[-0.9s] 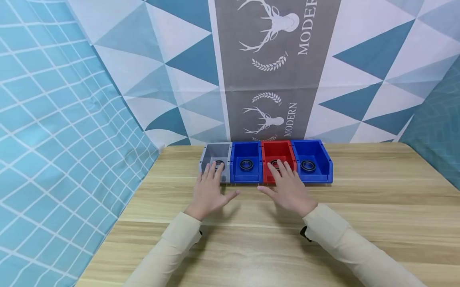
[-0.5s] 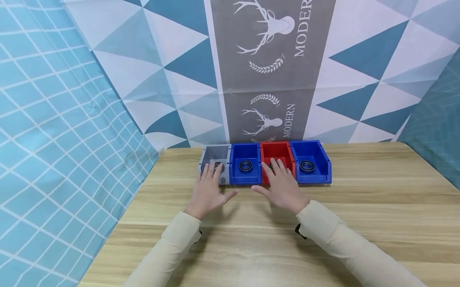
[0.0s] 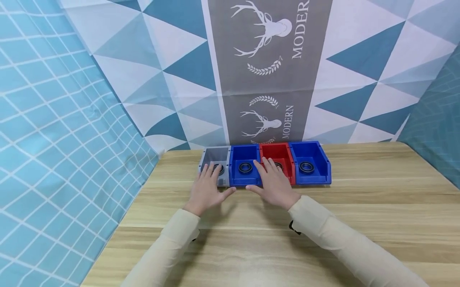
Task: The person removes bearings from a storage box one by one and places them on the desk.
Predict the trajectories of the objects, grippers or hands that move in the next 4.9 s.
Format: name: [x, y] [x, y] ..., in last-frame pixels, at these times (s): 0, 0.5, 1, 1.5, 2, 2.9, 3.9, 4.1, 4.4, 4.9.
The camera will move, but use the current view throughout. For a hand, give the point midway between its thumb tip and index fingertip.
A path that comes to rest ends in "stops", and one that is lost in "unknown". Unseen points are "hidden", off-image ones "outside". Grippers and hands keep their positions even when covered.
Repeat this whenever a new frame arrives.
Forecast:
left hand: [224, 177] [222, 175] [220, 176] [218, 172] [218, 172] [217, 168] [220, 170] stops
right hand: [247, 175] [237, 174] [229, 164] [226, 161] [225, 164] [225, 168] stops

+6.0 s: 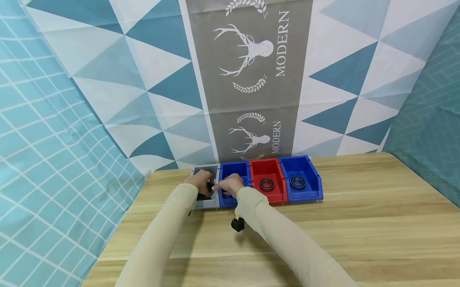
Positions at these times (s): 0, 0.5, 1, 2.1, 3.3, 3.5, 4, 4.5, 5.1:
black and silver ball bearing: [210, 186] [207, 185] [205, 187] [202, 207] [201, 228] [201, 230] [201, 232] [202, 235] [201, 237]
left hand: [207, 193] [204, 191] [202, 193] [199, 213] [198, 235] [198, 237] [198, 241] stops

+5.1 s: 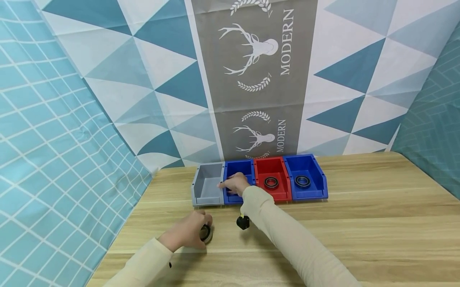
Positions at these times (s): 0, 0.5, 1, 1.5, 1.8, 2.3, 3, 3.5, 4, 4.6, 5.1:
left hand: [201, 239] [202, 242] [201, 245] [201, 245] [200, 245] [200, 245] [200, 245] [204, 234] [208, 204] [216, 185] [220, 185]
right hand: [219, 185] [219, 184] [219, 184] [219, 184] [219, 184] [219, 184] [219, 184] [219, 184] [219, 184] [225, 178] [229, 181]

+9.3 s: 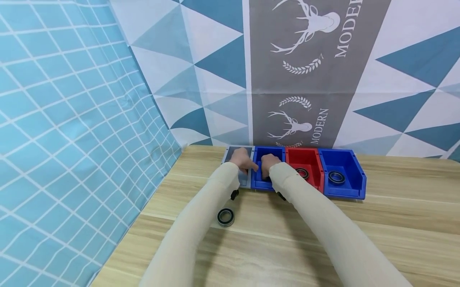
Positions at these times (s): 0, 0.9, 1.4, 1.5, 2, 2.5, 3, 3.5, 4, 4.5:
black and silver ball bearing: hidden [261, 169] [265, 166] [265, 166] [266, 171] [263, 182] [260, 190] [257, 200] [255, 206] [253, 209]
right hand: [260, 171] [259, 176] [262, 171] [262, 171] [261, 176] [258, 187] [254, 196] [251, 206] [249, 212] [249, 215]

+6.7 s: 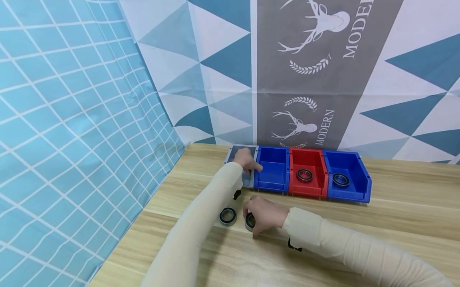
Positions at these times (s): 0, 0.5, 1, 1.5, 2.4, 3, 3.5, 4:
left hand: [254, 167] [254, 165] [253, 163] [253, 164] [254, 168] [256, 167] [263, 163] [301, 163]
right hand: [246, 228] [246, 228] [251, 225] [267, 194] [322, 168] stops

